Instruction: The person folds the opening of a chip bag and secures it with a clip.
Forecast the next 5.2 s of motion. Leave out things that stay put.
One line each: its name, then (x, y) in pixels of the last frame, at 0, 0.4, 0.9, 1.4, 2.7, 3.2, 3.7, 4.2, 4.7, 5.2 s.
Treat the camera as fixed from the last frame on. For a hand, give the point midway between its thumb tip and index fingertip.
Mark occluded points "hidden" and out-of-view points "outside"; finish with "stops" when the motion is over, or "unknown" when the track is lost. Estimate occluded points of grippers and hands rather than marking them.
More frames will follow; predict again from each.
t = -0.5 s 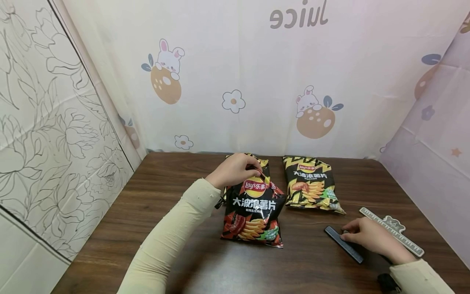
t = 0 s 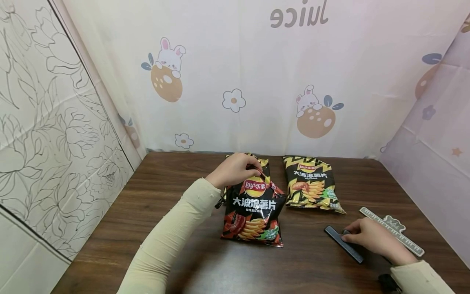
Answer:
black bag clip: (344, 243) (345, 242) (344, 242) (342, 240) (334, 222) (326, 203) (316, 193) (305, 185) (293, 183) (284, 180)
right hand: (352, 237) (351, 237) (351, 235) (350, 232) (343, 213) (338, 195) (329, 186) (319, 179) (306, 175) (297, 174)

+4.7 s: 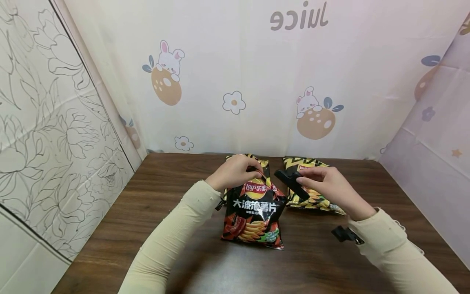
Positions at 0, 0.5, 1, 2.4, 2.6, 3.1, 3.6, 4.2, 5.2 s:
black bag clip: (292, 184) (284, 181) (282, 182) (278, 181) (278, 181) (276, 181) (275, 182) (272, 182) (271, 185)
right hand: (305, 177) (297, 176) (295, 176) (292, 179) (292, 179) (290, 179) (290, 180) (285, 180) (285, 179)

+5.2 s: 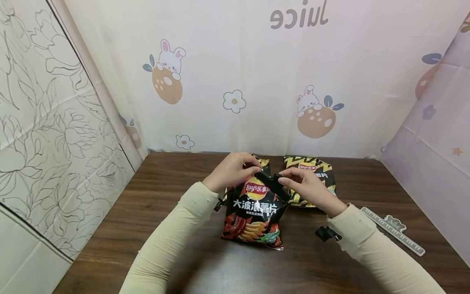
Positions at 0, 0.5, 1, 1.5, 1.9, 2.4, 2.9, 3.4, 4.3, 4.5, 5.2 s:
left hand: (268, 170) (261, 162) (247, 156) (245, 170) (249, 181) (250, 187) (252, 191) (251, 193) (252, 191) (251, 192) (244, 193)
right hand: (286, 179) (285, 178) (285, 177) (285, 178) (285, 177) (285, 175) (286, 174) (288, 173) (278, 198) (275, 202) (267, 201)

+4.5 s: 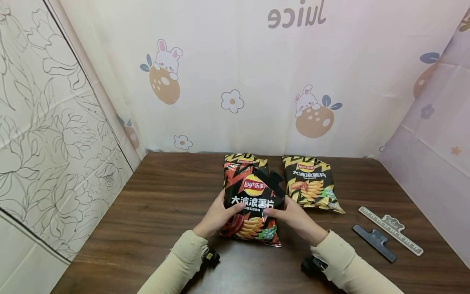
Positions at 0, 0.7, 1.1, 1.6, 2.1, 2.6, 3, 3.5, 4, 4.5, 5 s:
red and black Lay's chip bag: (253, 205) (246, 203) (240, 201) (230, 199) (220, 195) (210, 191) (206, 189) (201, 187) (197, 183) (194, 180) (194, 177)
black bag clip: (269, 182) (263, 179) (257, 178) (246, 175) (235, 172) (226, 170) (221, 168) (215, 166) (210, 162) (207, 159) (208, 157)
left hand: (249, 192) (242, 193) (235, 192) (224, 192) (214, 191) (204, 191) (198, 189) (193, 186) (188, 182) (185, 178) (185, 174)
right hand: (273, 202) (265, 201) (259, 199) (248, 197) (237, 192) (229, 187) (221, 188) (219, 184) (215, 182) (215, 179) (216, 177)

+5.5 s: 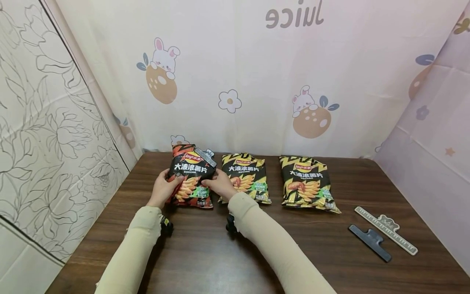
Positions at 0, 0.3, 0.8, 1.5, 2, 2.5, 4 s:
left hand: (182, 172) (182, 172) (183, 171) (182, 171) (183, 170) (191, 170) (228, 172)
right hand: (215, 174) (214, 175) (214, 176) (214, 177) (215, 176) (216, 177) (263, 167)

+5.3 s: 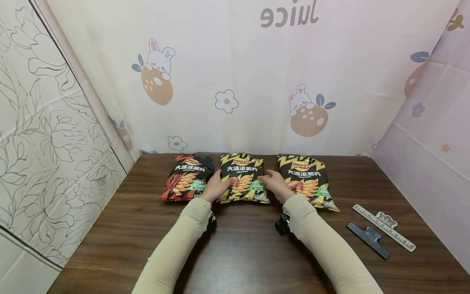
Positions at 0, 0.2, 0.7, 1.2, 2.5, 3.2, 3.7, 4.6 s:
yellow and black Lay's chip bag: (242, 178) (243, 177) (243, 177) (243, 176) (243, 178) (244, 179) (244, 181) (245, 187)
right hand: (271, 174) (270, 174) (271, 173) (272, 172) (272, 172) (272, 174) (272, 177) (274, 183)

